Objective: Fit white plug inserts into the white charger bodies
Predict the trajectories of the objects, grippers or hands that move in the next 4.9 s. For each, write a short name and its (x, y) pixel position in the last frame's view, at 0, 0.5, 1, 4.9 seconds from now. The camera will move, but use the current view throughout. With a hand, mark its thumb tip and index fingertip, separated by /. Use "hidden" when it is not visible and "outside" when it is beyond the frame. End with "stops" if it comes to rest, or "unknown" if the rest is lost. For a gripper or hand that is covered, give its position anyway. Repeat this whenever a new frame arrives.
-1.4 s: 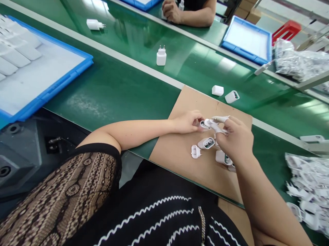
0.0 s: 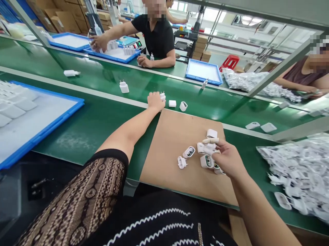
white charger body: (162, 98) (86, 78) stops
white charger body: (172, 104) (176, 105) (174, 138) (132, 87)
white charger body: (184, 106) (184, 106) (184, 106) (192, 122)
bunch of white plug inserts: (209, 147) (210, 141) (189, 135) hidden
left hand: (164, 101)/(160, 95) (176, 107)/(175, 101) (176, 146)/(185, 134) (192, 126)/(188, 117)
right hand: (208, 152)/(204, 142) (205, 143)/(206, 135) (187, 136)/(188, 131) (251, 165)/(254, 162)

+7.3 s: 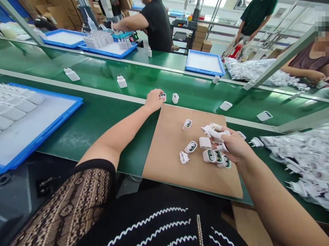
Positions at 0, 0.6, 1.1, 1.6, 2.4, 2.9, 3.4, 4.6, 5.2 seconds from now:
white charger body: (187, 124) (188, 125) (183, 124) (182, 123) (173, 92) (93, 78) stops
white charger body: (162, 97) (167, 116) stops
white charger body: (175, 98) (175, 98) (175, 98) (175, 98) (175, 98) (167, 96) (155, 92) (184, 132) (185, 132)
bunch of white plug inserts: (215, 135) (206, 128) (194, 125) (192, 124) (217, 127) (223, 126) (221, 131) (187, 130) (187, 130)
left hand: (163, 100)/(164, 97) (189, 132)/(191, 119) (189, 130)/(188, 125) (189, 129)/(189, 124) (172, 98)/(171, 96) unknown
right hand: (210, 138)/(209, 131) (207, 132)/(202, 124) (196, 127)/(190, 120) (195, 127)/(192, 126) (209, 123)/(214, 120) (216, 125)/(220, 124) (215, 135)/(216, 127) (193, 131)/(186, 128) (191, 132)/(188, 134)

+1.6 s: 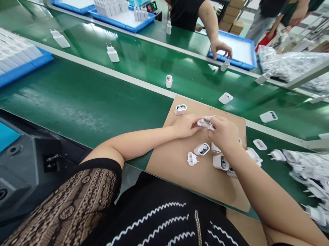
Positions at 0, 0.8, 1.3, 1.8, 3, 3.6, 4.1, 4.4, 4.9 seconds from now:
white charger body: (201, 124) (196, 83) (100, 49) stops
white charger body: (169, 81) (169, 81) (175, 80) (183, 79) (191, 131) (192, 131) (193, 134) (194, 136) (229, 164)
bunch of white plug inserts: (207, 124) (238, 133) (249, 134) (244, 139) (201, 129) (200, 130) (200, 129) (206, 130) (235, 168)
left hand: (202, 128)/(204, 122) (189, 88)/(189, 86) unknown
right hand: (210, 127)/(207, 126) (230, 127)/(237, 123) (240, 131)/(245, 130) (237, 142)/(238, 133) (209, 132)/(200, 127) (206, 133)/(201, 133) (205, 135)/(199, 133) (209, 132)/(202, 124) (223, 158)/(224, 139)

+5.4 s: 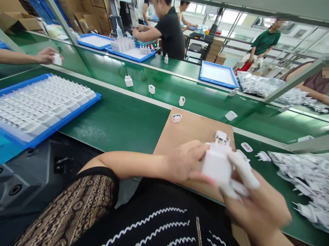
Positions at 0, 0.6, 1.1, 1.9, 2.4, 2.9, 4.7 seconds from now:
white charger body: (217, 164) (195, 99) (152, 81) stops
white charger body: (152, 89) (152, 89) (143, 82) (188, 137) (181, 133) (183, 134) (167, 83)
white charger body: (182, 101) (182, 101) (182, 101) (182, 101) (182, 101) (182, 101) (129, 80)
bunch of white plug inserts: (233, 156) (248, 159) (243, 160) (205, 138) (194, 141) (194, 140) (247, 149)
left hand: (215, 184)/(213, 157) (198, 109)/(197, 103) (151, 79)/(142, 81) (189, 147)/(194, 135) (192, 146)/(189, 142) (191, 146)/(192, 138) (135, 79)/(129, 75)

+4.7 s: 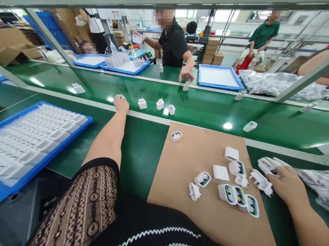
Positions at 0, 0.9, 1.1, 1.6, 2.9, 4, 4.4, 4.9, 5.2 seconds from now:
white charger body: (121, 98) (166, 123) (185, 134) (190, 161) hidden (188, 160) (186, 160) (183, 160) (183, 160)
white charger body: (172, 109) (167, 105) (189, 131) (196, 157) (197, 163) (193, 165) (193, 167) (195, 131) (186, 117)
bunch of white plug inserts: (268, 167) (294, 192) (289, 194) (256, 192) (214, 160) (206, 160) (206, 161) (227, 164) (233, 163)
left hand: (128, 95)/(123, 92) (169, 110)/(169, 105) (190, 138)/(195, 130) (195, 164)/(199, 155) (197, 155)/(200, 152) (200, 165)/(196, 160) (201, 165)/(201, 155) (197, 121)/(197, 116) (185, 113)/(185, 107)
right hand: (268, 172)/(270, 171) (284, 192)/(291, 184) (277, 195)/(276, 180) (256, 188)/(248, 187) (205, 159)/(211, 146) (214, 165)/(205, 159) (212, 166)/(209, 166) (221, 169)/(222, 154) (228, 167)/(230, 163)

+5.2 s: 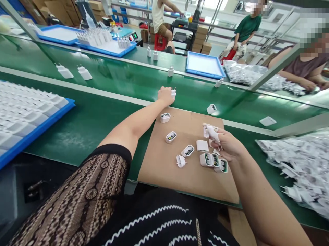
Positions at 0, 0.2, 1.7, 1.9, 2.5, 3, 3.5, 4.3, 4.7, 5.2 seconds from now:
white charger body: (171, 137) (171, 137) (171, 137) (171, 137) (171, 137) (171, 137) (171, 137) (183, 135) (179, 134) (182, 134)
white charger body: (173, 94) (130, 90) stops
white charger body: hidden hidden (174, 130) (175, 129) (174, 130) (185, 122) (180, 98) (158, 100) stops
white charger body: (211, 109) (211, 109) (211, 109) (211, 109) (211, 109) (211, 109) hidden hidden (171, 135) (172, 135)
bunch of white plug inserts: (211, 133) (211, 132) (188, 128) (187, 129) (188, 129) (203, 129) (212, 133) (199, 132) (185, 133) (193, 129)
left hand: (173, 97)/(173, 92) (165, 92)/(162, 82) (184, 134)/(184, 121) (183, 134)/(185, 125) (184, 133)/(185, 124) (186, 123)/(184, 121) (179, 100)/(176, 88) (180, 138)/(185, 133) (184, 138)/(182, 134) (182, 141)/(189, 132)
right hand: (207, 136)/(208, 134) (207, 136)/(210, 133) (192, 132)/(192, 135) (192, 133)/(191, 134) (192, 132)/(193, 135) (196, 127)/(201, 115) (205, 139)/(210, 127) (198, 136)/(198, 126) (189, 135)/(181, 129) (193, 132)/(192, 124)

